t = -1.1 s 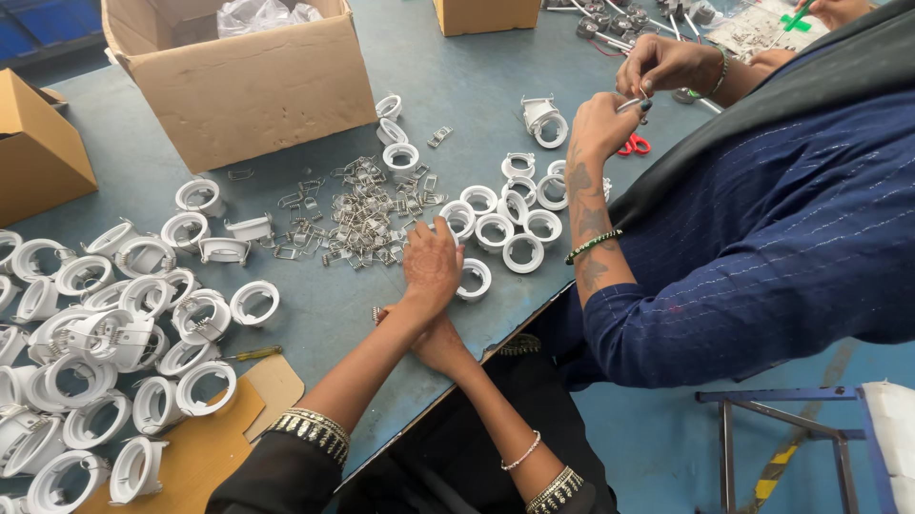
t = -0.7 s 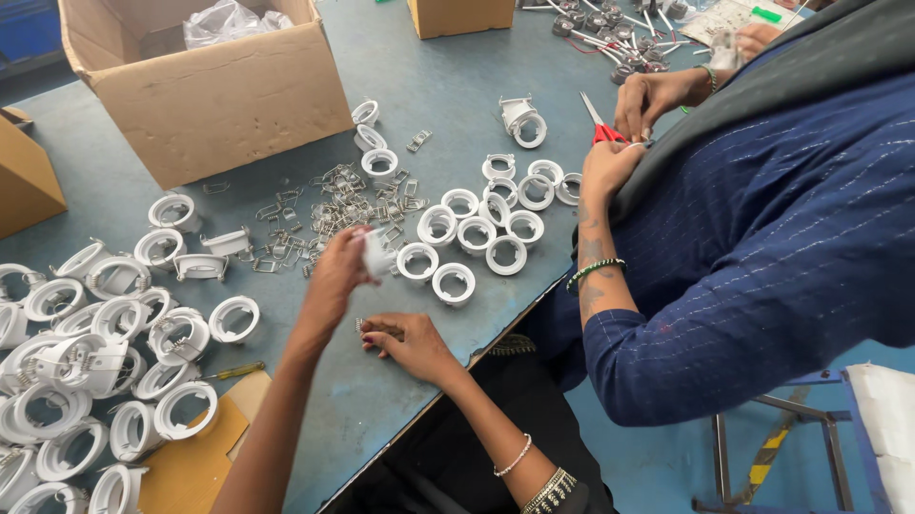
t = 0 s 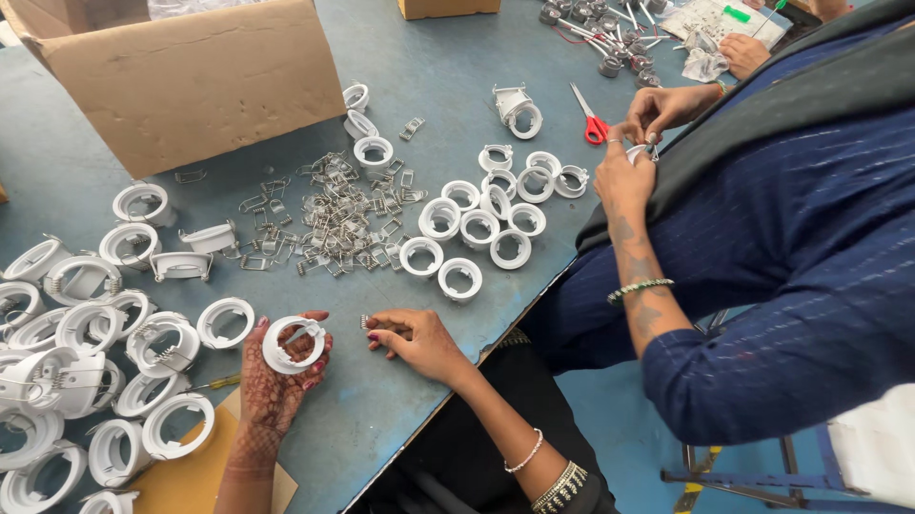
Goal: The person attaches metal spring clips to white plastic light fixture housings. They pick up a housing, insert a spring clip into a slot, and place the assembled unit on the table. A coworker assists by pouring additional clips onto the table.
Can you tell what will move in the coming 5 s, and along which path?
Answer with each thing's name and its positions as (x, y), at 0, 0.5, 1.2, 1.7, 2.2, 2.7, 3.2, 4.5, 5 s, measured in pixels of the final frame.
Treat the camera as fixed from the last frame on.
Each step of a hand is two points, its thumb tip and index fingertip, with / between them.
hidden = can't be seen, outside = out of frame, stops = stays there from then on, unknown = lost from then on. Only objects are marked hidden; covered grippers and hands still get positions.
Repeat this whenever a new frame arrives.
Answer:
white plastic ring housing: (293, 344) (296, 346) (299, 346) (301, 348) (323, 353) (340, 355) (327, 356) (322, 370) (325, 375)
metal spring clip: (367, 323) (367, 319) (368, 320) (366, 321) (383, 328) (383, 327) (358, 357) (362, 374) (365, 366)
left hand: (262, 317)/(326, 316) (260, 321)/(327, 318) (267, 317)/(333, 319) (269, 319)/(335, 321) (289, 328)/(345, 326) (323, 356)/(346, 308) (279, 331)/(336, 320) (262, 350)/(353, 351) (274, 355)/(355, 357)
right hand: (375, 334)/(368, 325) (374, 332)/(368, 322) (375, 332)/(368, 321) (376, 332)/(369, 323) (389, 342)/(377, 351) (397, 334)/(384, 344) (371, 356)/(357, 370) (377, 373)/(369, 388) (383, 369)/(373, 381)

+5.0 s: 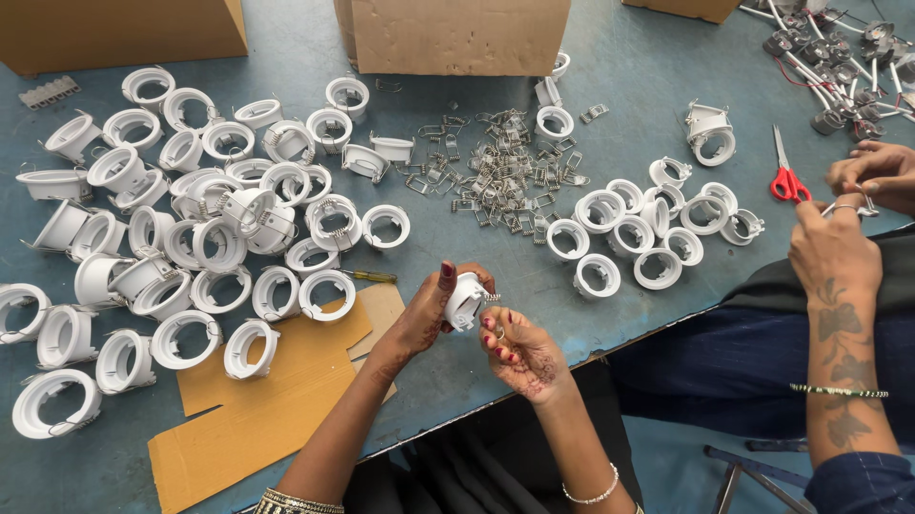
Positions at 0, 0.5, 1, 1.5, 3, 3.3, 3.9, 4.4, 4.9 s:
white plastic ring housing: (465, 300) (469, 302) (464, 300) (465, 304) (467, 301) (467, 312) (465, 346) (464, 308) (466, 306)
metal spring clip: (492, 308) (487, 321) (486, 329) (486, 335) (488, 317) (486, 298) (478, 322) (486, 303) (487, 302)
left hand: (441, 263)/(487, 297) (471, 274)/(499, 293) (496, 300)/(492, 305) (494, 308)/(491, 311) (489, 289)/(479, 274) (477, 283)/(479, 272) (486, 310)/(485, 351) (483, 289)/(480, 294) (490, 290)/(484, 294)
right hand: (508, 319)/(493, 325) (497, 321)/(481, 330) (493, 325)/(477, 331) (493, 328)/(474, 334) (489, 302)/(481, 307) (489, 296)/(487, 296) (488, 315)/(480, 304) (497, 302)/(484, 307) (497, 305)/(494, 313)

